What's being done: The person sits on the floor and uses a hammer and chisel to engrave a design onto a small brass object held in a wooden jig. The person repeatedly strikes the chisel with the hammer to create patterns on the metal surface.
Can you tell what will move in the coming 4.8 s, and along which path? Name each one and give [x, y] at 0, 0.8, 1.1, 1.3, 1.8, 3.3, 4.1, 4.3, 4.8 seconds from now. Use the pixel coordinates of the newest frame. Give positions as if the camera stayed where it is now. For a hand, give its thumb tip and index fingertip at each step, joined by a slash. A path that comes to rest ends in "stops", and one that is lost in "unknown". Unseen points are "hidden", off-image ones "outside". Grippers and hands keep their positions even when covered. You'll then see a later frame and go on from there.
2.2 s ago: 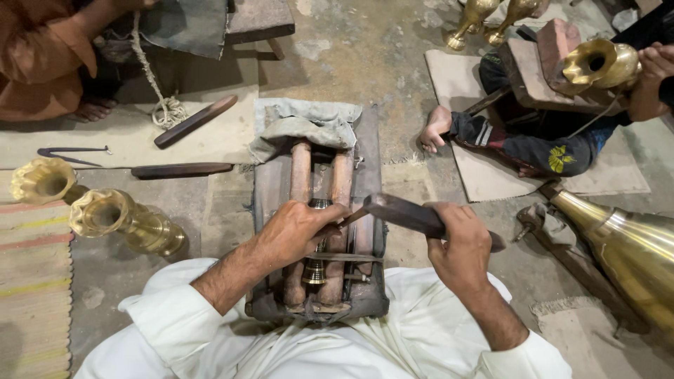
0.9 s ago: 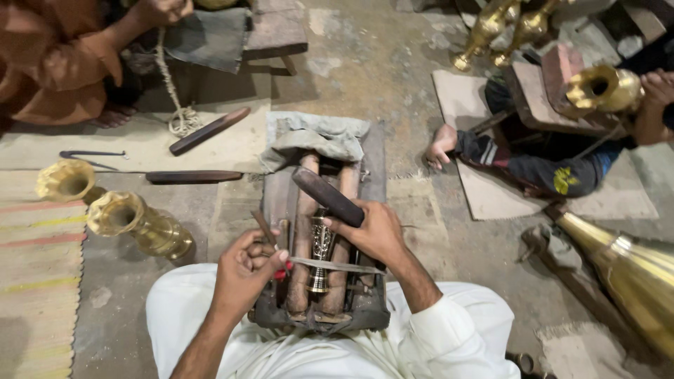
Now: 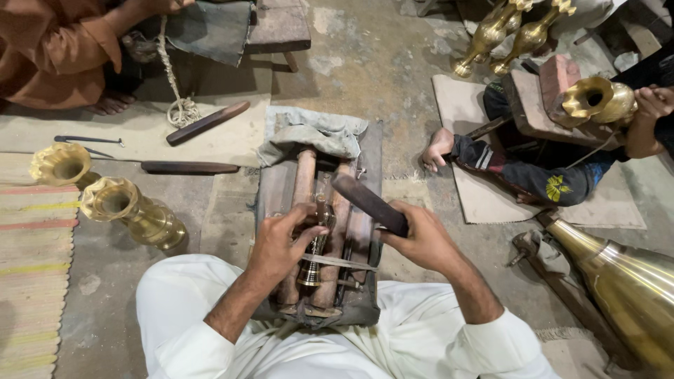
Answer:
dark wooden striking stick: [377, 208] [394, 204] [444, 200] [432, 212] [405, 210] [403, 171] [428, 195] [428, 204] [424, 201]
thin engraving chisel: [319, 214] [340, 214] [349, 214] [351, 215] [315, 216] [323, 217] stops
left hand: [324, 229]/[317, 208] [331, 226]/[341, 204] [331, 227]/[347, 207] [329, 227]/[347, 208] [319, 228]/[316, 211] [325, 229]/[319, 208] stops
right hand: [381, 237]/[383, 216] [403, 222]/[403, 199] [423, 217]/[436, 204] [436, 229]/[438, 205] [416, 225]/[411, 199] [425, 189]/[410, 164] [429, 203]/[415, 181] [433, 219]/[421, 193] [428, 210]/[416, 183]

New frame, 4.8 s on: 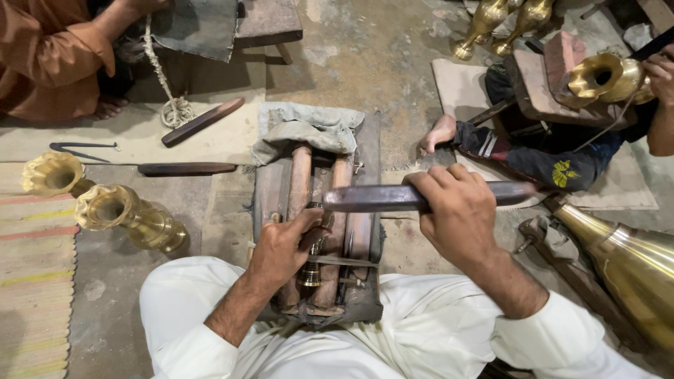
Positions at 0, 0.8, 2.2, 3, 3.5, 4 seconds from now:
dark wooden striking stick: [423, 196] [414, 190] [418, 208] [393, 182] [410, 167] [417, 170]
thin engraving chisel: [322, 221] [327, 215] [290, 198] [304, 220] stops
left hand: [321, 232]/[320, 211] [320, 230]/[321, 209] [303, 216]/[297, 203] [314, 225]/[304, 215] [313, 221]/[306, 213] [315, 225]/[304, 203]
right hand: [428, 206]/[414, 178] [423, 197]/[412, 174] [429, 221]/[418, 199] [408, 183]/[392, 162] [407, 168]/[393, 153] [411, 171]/[397, 158]

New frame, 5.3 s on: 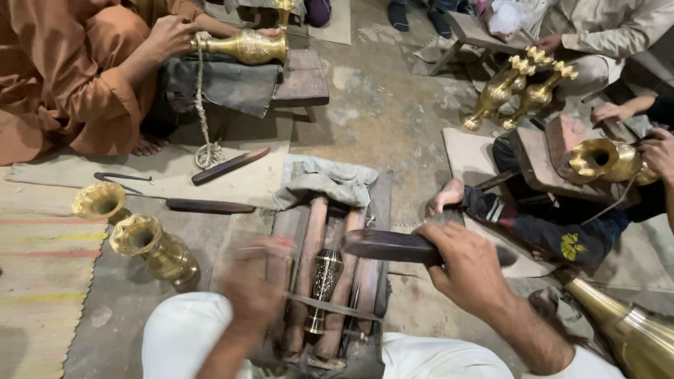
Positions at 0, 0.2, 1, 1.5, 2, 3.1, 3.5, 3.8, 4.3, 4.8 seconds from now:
dark wooden striking stick: [416, 248] [403, 261] [366, 319] [397, 326] [400, 276] [404, 257] [359, 244] [384, 258] [432, 236] [424, 245]
thin engraving chisel: [271, 263] [271, 258] [270, 243] [287, 251] [324, 262] [309, 256] [287, 247] [329, 251] [344, 257] [345, 255]
left hand: [281, 248]/[280, 244] [125, 164]/[108, 161] [265, 244]/[274, 226] [301, 270]/[294, 245] [333, 274]/[329, 257] [322, 265]/[319, 258] [303, 266]/[297, 243] [334, 270]/[330, 249] [340, 272]/[340, 250] [336, 273]/[341, 251]
right hand: [435, 259]/[422, 235] [420, 278]/[415, 257] [360, 350]/[362, 324] [389, 327]/[380, 315] [396, 311]/[399, 287] [417, 279]/[417, 250] [349, 271]/[350, 256] [372, 277]/[370, 258] [425, 259]/[432, 239] [441, 258]/[434, 229]

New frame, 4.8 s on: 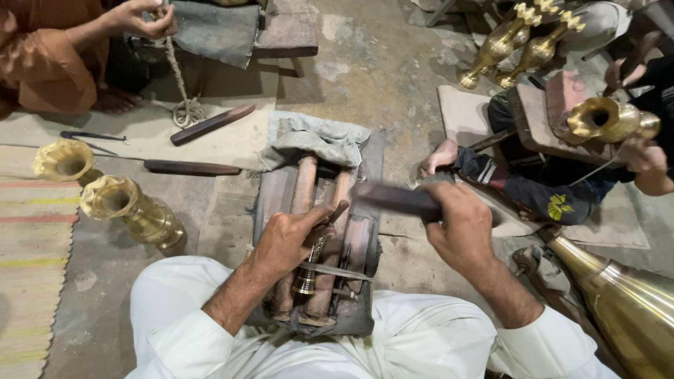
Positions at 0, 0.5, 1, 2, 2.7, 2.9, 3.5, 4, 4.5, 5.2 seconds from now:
dark wooden striking stick: [416, 203] [417, 208] [412, 204] [438, 192] [435, 208] [436, 203] [419, 205] [426, 193] [398, 233] [383, 224]
thin engraving chisel: [336, 214] [337, 216] [339, 216] [343, 216] [345, 217] [345, 217] [340, 211] [341, 215] [271, 206] [316, 233]
left hand: [327, 232]/[332, 210] [328, 233]/[332, 209] [324, 231]/[332, 209] [329, 230]/[336, 210] [328, 231]/[340, 212] [325, 232]/[340, 211] [327, 230]/[335, 207] [328, 229]/[336, 210] [287, 226]/[281, 201] [318, 242]/[314, 222]
right hand: [433, 216]/[427, 187] [435, 224]/[426, 196] [429, 218]/[427, 196] [433, 216]/[429, 196] [434, 225]/[433, 205] [438, 228]/[432, 202] [444, 222]/[442, 197] [438, 218]/[437, 191] [378, 232]/[384, 225] [394, 241]/[398, 222]

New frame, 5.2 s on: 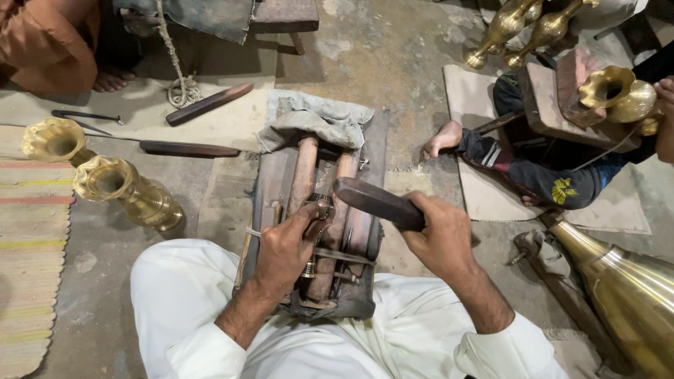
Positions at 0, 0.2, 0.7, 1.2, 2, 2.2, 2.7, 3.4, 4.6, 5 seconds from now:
dark wooden striking stick: [388, 206] [396, 204] [395, 192] [417, 189] [421, 195] [421, 195] [421, 199] [419, 202] [421, 193] [419, 203]
thin engraving chisel: [318, 216] [320, 213] [322, 218] [321, 215] [325, 215] [326, 213] [327, 214] [330, 213] [339, 208] [338, 210]
left hand: [321, 225]/[317, 205] [321, 225]/[317, 204] [315, 232]/[318, 210] [316, 229]/[319, 204] [314, 230]/[322, 202] [316, 229]/[322, 202] [315, 233]/[326, 202] [307, 232]/[327, 202] [322, 225]/[334, 202] [320, 226]/[335, 199]
right hand: [399, 224]/[403, 205] [408, 215]/[403, 193] [418, 204]/[412, 180] [431, 193]/[415, 169] [428, 200]/[421, 175] [428, 203]/[421, 177] [430, 201]/[421, 181] [429, 206]/[423, 187] [422, 205]/[427, 182] [435, 214]/[428, 191]

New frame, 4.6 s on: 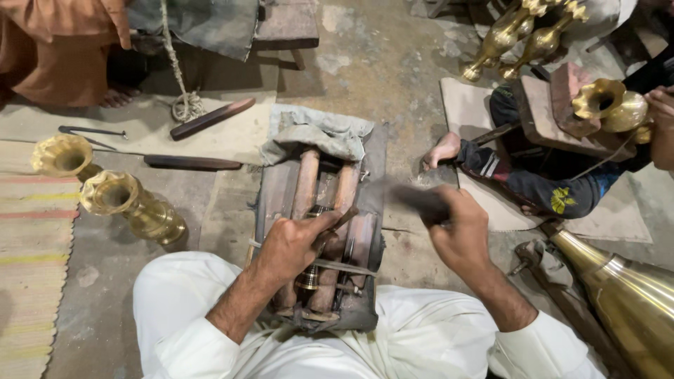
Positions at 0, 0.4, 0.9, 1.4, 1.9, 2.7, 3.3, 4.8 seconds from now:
dark wooden striking stick: [424, 202] [423, 212] [396, 217] [415, 209] [412, 202] [425, 212] [420, 209] [388, 243]
thin engraving chisel: [343, 219] [342, 221] [329, 219] [331, 221] [334, 220] [335, 221] [338, 221] [321, 203]
left hand: [326, 236]/[337, 213] [324, 238]/[339, 210] [325, 234]/[325, 213] [327, 234]/[328, 214] [325, 236]/[330, 213] [325, 234]/[332, 212] [323, 238]/[333, 216] [320, 227]/[321, 204]
right hand: [426, 214]/[431, 191] [439, 223]/[431, 199] [408, 239]/[410, 225] [425, 219]/[412, 193] [425, 214]/[421, 187] [427, 217]/[427, 194] [435, 228]/[427, 200] [375, 245]/[369, 232]

